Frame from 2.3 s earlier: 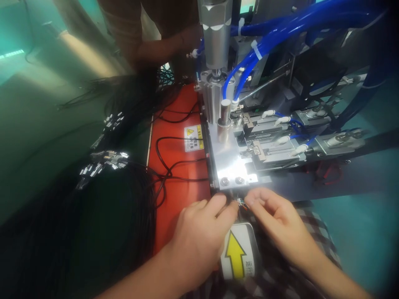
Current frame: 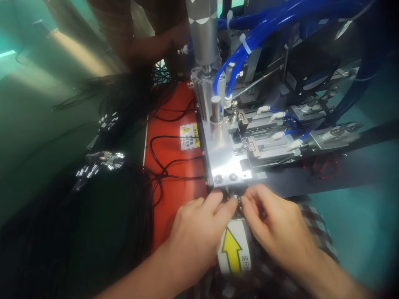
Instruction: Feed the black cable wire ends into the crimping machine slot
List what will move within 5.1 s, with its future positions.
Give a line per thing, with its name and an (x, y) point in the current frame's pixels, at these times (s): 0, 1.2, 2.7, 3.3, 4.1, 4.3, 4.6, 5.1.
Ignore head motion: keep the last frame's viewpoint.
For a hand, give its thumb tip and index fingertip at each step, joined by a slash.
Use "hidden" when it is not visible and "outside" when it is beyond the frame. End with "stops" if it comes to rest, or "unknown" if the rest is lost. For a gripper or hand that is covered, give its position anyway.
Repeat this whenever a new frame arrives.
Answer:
left hand: (222, 217)/(232, 200) (222, 215)/(230, 203) (219, 212)/(228, 204) (219, 211)/(229, 206) (217, 208)/(228, 205) (215, 208)/(227, 206) (215, 209)/(228, 205) (226, 217)/(234, 204)
right hand: (246, 199)/(250, 209) (245, 203)/(244, 209) (249, 196)/(246, 206) (246, 200)/(244, 210) (244, 197)/(245, 207) (251, 191)/(244, 198) (245, 202)/(244, 202) (240, 197)/(246, 210)

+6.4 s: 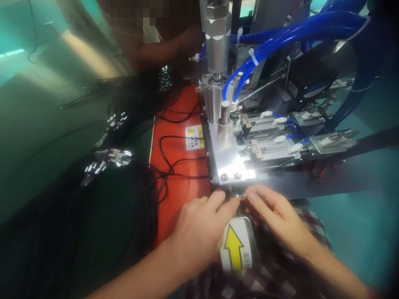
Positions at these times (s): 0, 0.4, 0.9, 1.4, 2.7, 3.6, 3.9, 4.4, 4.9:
left hand: (228, 216)/(236, 201) (226, 217)/(236, 200) (223, 216)/(236, 201) (227, 214)/(236, 202) (226, 212)/(234, 204) (226, 212)/(233, 205) (225, 212)/(234, 205) (225, 212)/(233, 207) (225, 212)/(232, 209)
right hand: (247, 194)/(248, 206) (245, 196)/(248, 207) (244, 196)/(247, 209) (248, 199)/(246, 198) (248, 198)/(246, 202) (252, 194)/(249, 197) (248, 199)/(246, 199) stops

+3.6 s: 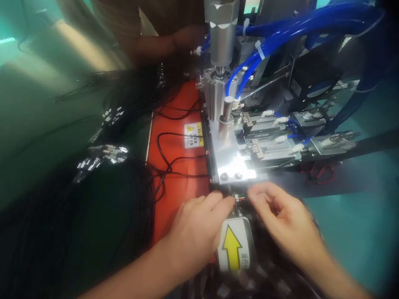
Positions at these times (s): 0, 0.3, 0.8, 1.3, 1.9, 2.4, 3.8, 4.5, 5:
black cable with colored wire ends: (239, 199) (238, 198) (238, 199) (238, 198) (238, 198) (237, 198) (236, 198) (234, 199) (228, 201)
left hand: (225, 213)/(232, 206) (224, 212)/(232, 206) (224, 213)/(232, 208) (224, 212)/(231, 209) (223, 212)/(230, 207) (223, 212)/(230, 208) (221, 211)/(229, 210) (223, 209)/(232, 204) (212, 208)/(225, 204)
right hand: (251, 195)/(248, 198) (247, 200)/(245, 200) (248, 200)/(246, 202) (247, 197)/(245, 202) (244, 195)/(248, 206) (244, 197)/(242, 200) (243, 193)/(246, 208) stops

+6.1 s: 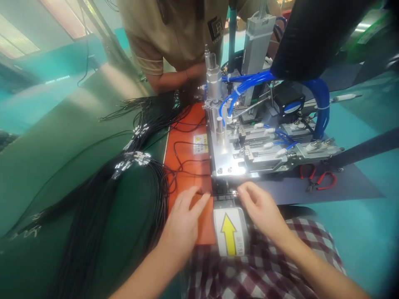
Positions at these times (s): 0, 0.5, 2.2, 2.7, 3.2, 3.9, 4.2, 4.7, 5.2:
black cable with colored wire ends: (211, 194) (211, 194) hidden hidden hidden (191, 177) stops
black cable with colored wire ends: hidden hidden hidden hidden hidden (239, 246) (241, 212) (232, 213) (230, 211)
left hand: (189, 210)/(207, 196) (188, 209)/(207, 196) (208, 189)/(207, 176) (209, 191)/(209, 178) outside/(251, 290) (240, 253)/(241, 267) (242, 220)/(237, 231) (235, 220)/(230, 231) (230, 215)/(225, 228)

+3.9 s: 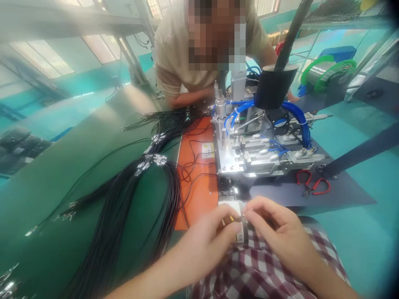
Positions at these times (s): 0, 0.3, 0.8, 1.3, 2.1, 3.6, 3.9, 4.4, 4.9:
black cable with colored wire ends: (237, 218) (239, 198) (233, 198) (231, 197) (232, 201) (241, 214) (239, 213) (233, 189) (230, 192)
left hand: (237, 221)/(238, 233) (239, 203)/(236, 211) (234, 202)/(231, 211) (231, 197)/(226, 208) (232, 198)/(232, 203) (242, 213)/(239, 212) (239, 214)/(237, 216) (233, 190)/(229, 193) (230, 189)/(226, 193)
right hand: (245, 210)/(246, 220) (250, 199)/(248, 200) (236, 197)/(240, 205) (230, 199)/(234, 203) (231, 203)/(238, 219) (242, 210)/(247, 219) (239, 204)/(242, 212) (234, 188)/(237, 195) (234, 191)/(234, 196)

